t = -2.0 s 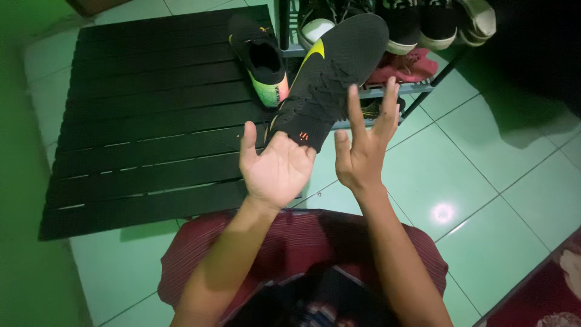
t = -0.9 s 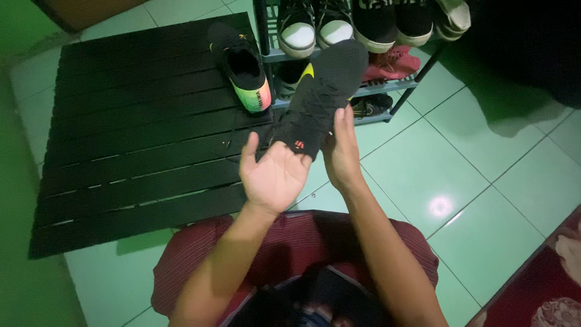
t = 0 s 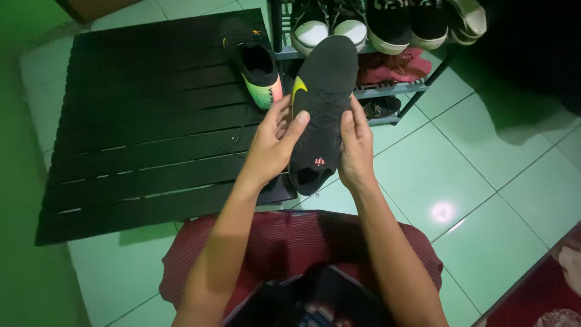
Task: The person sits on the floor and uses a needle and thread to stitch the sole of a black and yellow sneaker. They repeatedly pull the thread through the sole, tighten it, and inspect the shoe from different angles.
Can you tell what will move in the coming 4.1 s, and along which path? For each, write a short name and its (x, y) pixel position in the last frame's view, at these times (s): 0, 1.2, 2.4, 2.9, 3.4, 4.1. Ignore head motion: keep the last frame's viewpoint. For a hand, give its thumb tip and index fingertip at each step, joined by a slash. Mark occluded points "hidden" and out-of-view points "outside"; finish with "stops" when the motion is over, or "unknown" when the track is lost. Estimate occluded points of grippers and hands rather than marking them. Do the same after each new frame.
black and yellow soccer shoe with black laces: (323, 111) (289, 88) (291, 89) (296, 83) (296, 85) (292, 89)
left hand: (304, 118)/(296, 96) (253, 95)/(249, 84) (268, 100)/(243, 82) (277, 104)/(262, 84) (273, 107)/(267, 94) (262, 100)/(252, 84)
right hand: (348, 111)/(344, 90) (317, 156)/(323, 106) (360, 105)/(320, 118) (356, 104)/(314, 125) (357, 103)/(318, 121) (353, 108)/(320, 125)

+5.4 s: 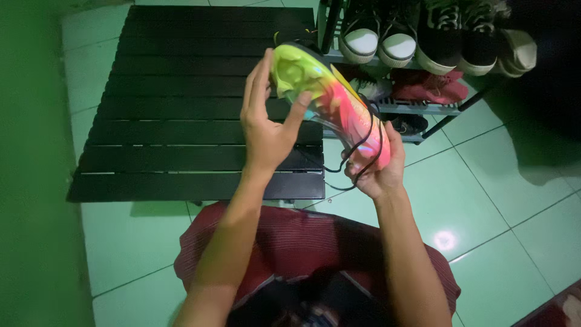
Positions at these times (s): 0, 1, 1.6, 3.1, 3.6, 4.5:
black and yellow soccer shoe with black laces: (334, 102) (338, 109) (339, 118) (328, 118) (385, 80) (331, 51)
left hand: (303, 93)/(272, 54) (333, 120)/(278, 52) (309, 123)/(280, 74) (280, 99)/(271, 64) (362, 150)/(344, 91) (296, 121)/(290, 77)
right hand: (391, 123)/(354, 125) (402, 123)/(360, 127) (410, 123)/(373, 129) (391, 134)/(367, 118) (361, 140)/(403, 124) (313, 102)/(312, 80)

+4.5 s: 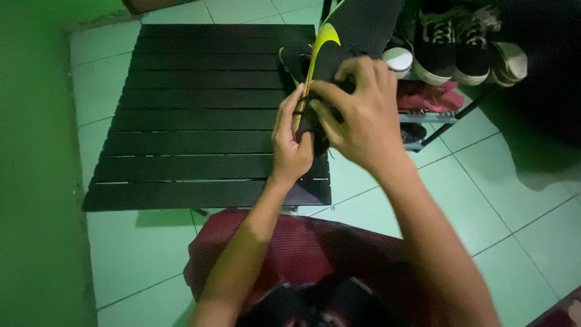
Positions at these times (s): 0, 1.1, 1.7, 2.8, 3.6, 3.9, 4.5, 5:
black and yellow soccer shoe with black laces: (338, 64) (312, 65) (272, 57) (263, 56) (257, 57) (254, 65) (192, 75) (166, 79)
left hand: (304, 128)/(299, 87) (293, 124)/(285, 93) (264, 100)/(253, 74) (250, 114)/(229, 79) (264, 109)/(228, 82) (252, 107)/(226, 83) (188, 110)/(168, 81) (161, 105)/(147, 83)
right hand: (322, 110)/(321, 89) (292, 94)/(285, 82) (417, 60)/(417, 41) (280, 97)/(295, 88) (283, 102)/(286, 104) (280, 101)/(278, 110) (304, 105)/(305, 112) (381, 121)/(378, 127)

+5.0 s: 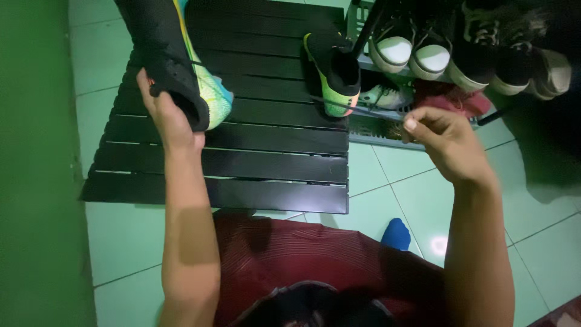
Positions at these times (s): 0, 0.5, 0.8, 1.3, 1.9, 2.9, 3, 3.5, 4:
black and yellow soccer shoe with black laces: (172, 53) (201, 62) (260, 86) (273, 117) (266, 119) (266, 119) (266, 119) (257, 119) (280, 122)
left hand: (165, 82)/(151, 55) (194, 84)/(178, 53) (232, 106)/(228, 80) (248, 111)/(248, 97) (357, 141)/(352, 125) (310, 163)/(302, 157) (293, 149)/(278, 139) (249, 125)/(248, 115) (273, 125)/(273, 108)
right hand: (406, 122)/(402, 128) (454, 138)/(446, 136) (426, 145)/(419, 150) (384, 144)/(376, 146) (371, 127)/(360, 124) (330, 161)/(329, 153) (342, 147)/(343, 141) (520, 140)/(499, 145) (400, 143)/(388, 142)

